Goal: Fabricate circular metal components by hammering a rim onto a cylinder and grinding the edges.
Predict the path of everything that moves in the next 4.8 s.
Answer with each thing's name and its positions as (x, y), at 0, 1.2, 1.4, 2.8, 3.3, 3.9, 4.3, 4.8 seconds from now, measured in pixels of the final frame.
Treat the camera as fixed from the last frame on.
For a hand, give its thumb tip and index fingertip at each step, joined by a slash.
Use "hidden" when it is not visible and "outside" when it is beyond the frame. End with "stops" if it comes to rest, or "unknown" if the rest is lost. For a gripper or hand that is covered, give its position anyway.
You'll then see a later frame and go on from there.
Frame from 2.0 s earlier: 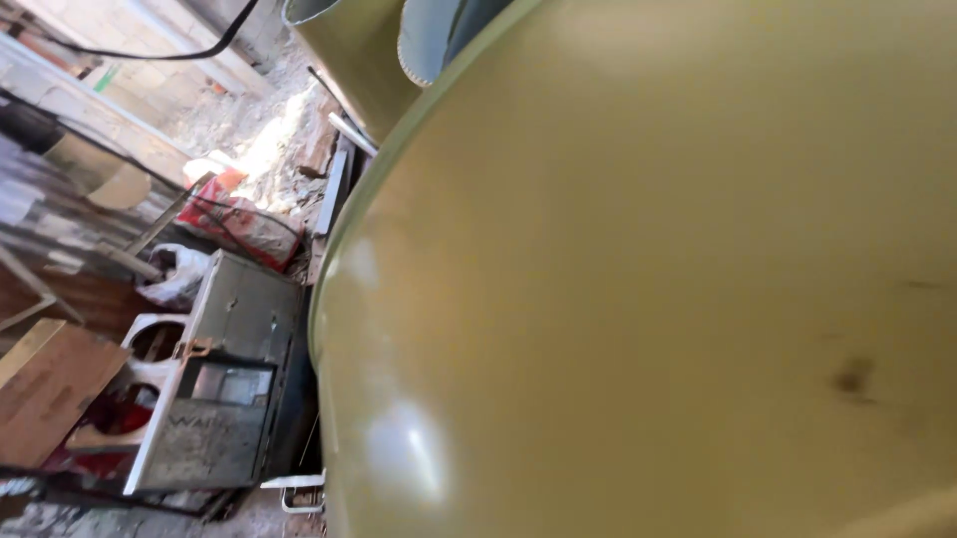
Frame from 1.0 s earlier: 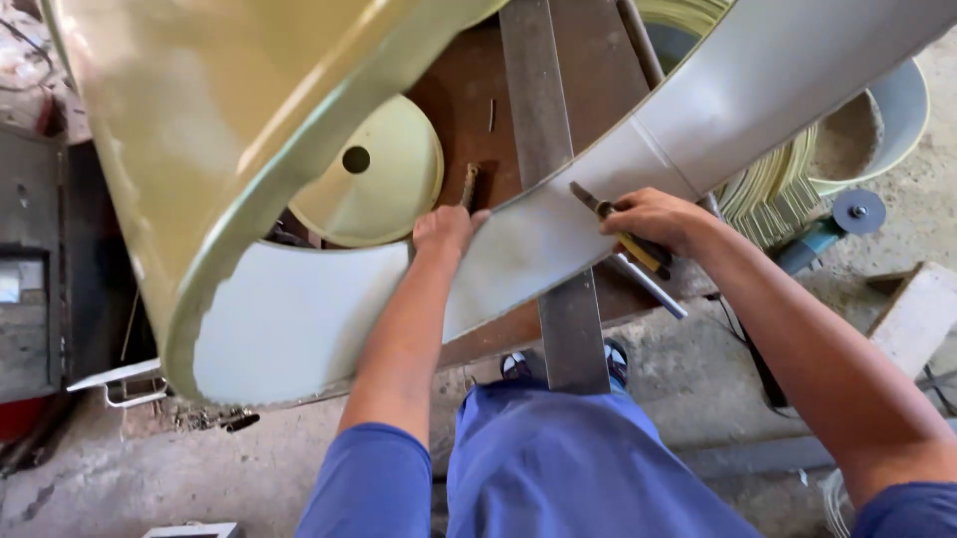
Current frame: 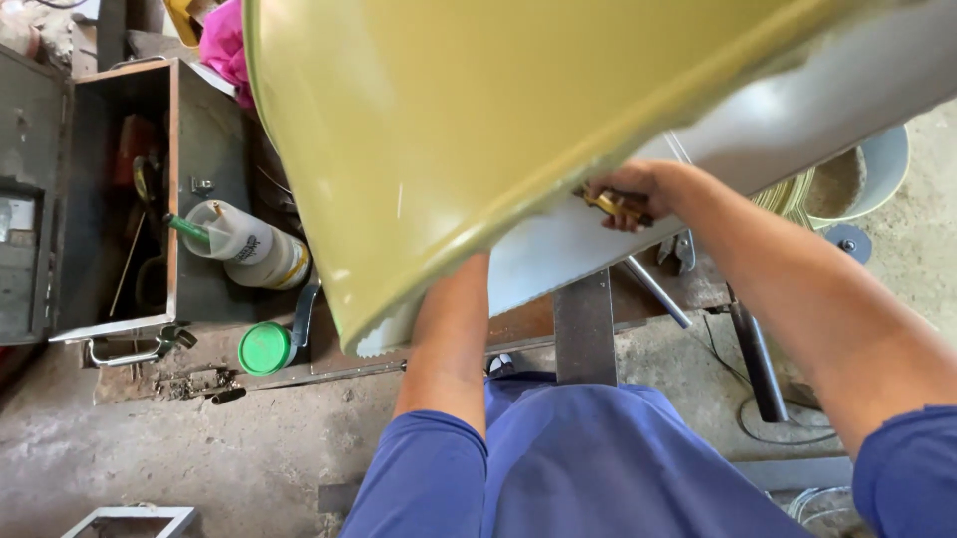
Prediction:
large olive and grey sheet-metal cylinder: (508, 134) (511, 131) (498, 118) (593, 79) (611, 22) (617, 78) (660, 110) (560, 186)
yellow and black handled pliers: (610, 202) (575, 207) (570, 207) hidden (505, 114) stops
left hand: (509, 200)/(482, 204) (514, 204)/(484, 210) (513, 195)/(485, 201) (517, 178)/(502, 150) (819, 195)/(815, 153) (578, 322)/(562, 277) (625, 352)/(584, 270) (620, 369)/(580, 282)
right hand: (591, 199)/(596, 210) (578, 234)/(587, 235) (578, 229)/(600, 217) unknown

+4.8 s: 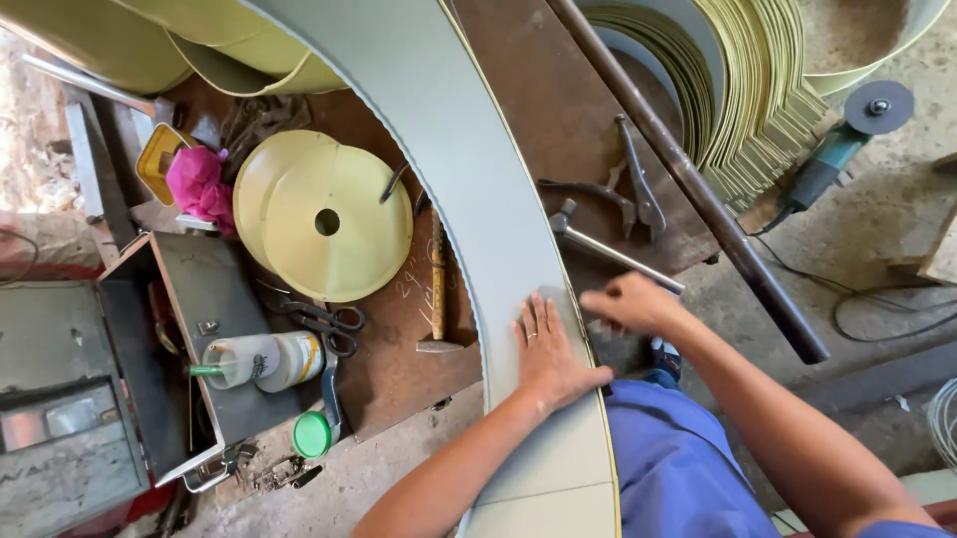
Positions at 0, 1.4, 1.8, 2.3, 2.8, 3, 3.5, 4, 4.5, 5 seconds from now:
ball-peen hammer with steel handle: (606, 250) (604, 222) (617, 219) (575, 221) (586, 211) (584, 213) (584, 214) (577, 225) (617, 246) (573, 224)
left hand: (608, 375)/(543, 299) (583, 294)/(550, 238) (583, 292)/(549, 239) (580, 294)/(550, 247) (580, 289)/(547, 238) (581, 290)/(548, 239) (581, 287)/(548, 236) (584, 289)/(551, 237) (582, 305)/(547, 260) (579, 278)/(544, 231)
right hand: (586, 301)/(609, 319) (611, 232)/(605, 255) (618, 235)/(608, 259) (582, 238)/(600, 249) (589, 231)/(604, 242) (587, 238)/(605, 248) (585, 241)/(603, 255) (584, 240)/(605, 248) (613, 251)/(620, 275) (584, 226)/(584, 253)

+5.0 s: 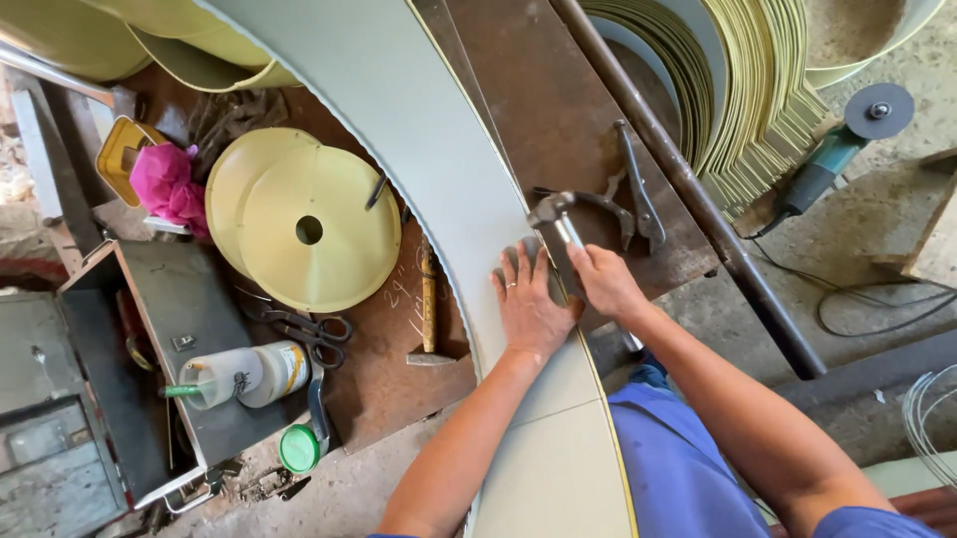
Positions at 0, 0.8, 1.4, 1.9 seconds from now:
ball-peen hammer with steel handle: (573, 242) (577, 226) (590, 225) (569, 243)
left hand: (577, 295)/(541, 246) (580, 308)/(543, 247) (577, 304)/(524, 242) (577, 289)/(508, 239)

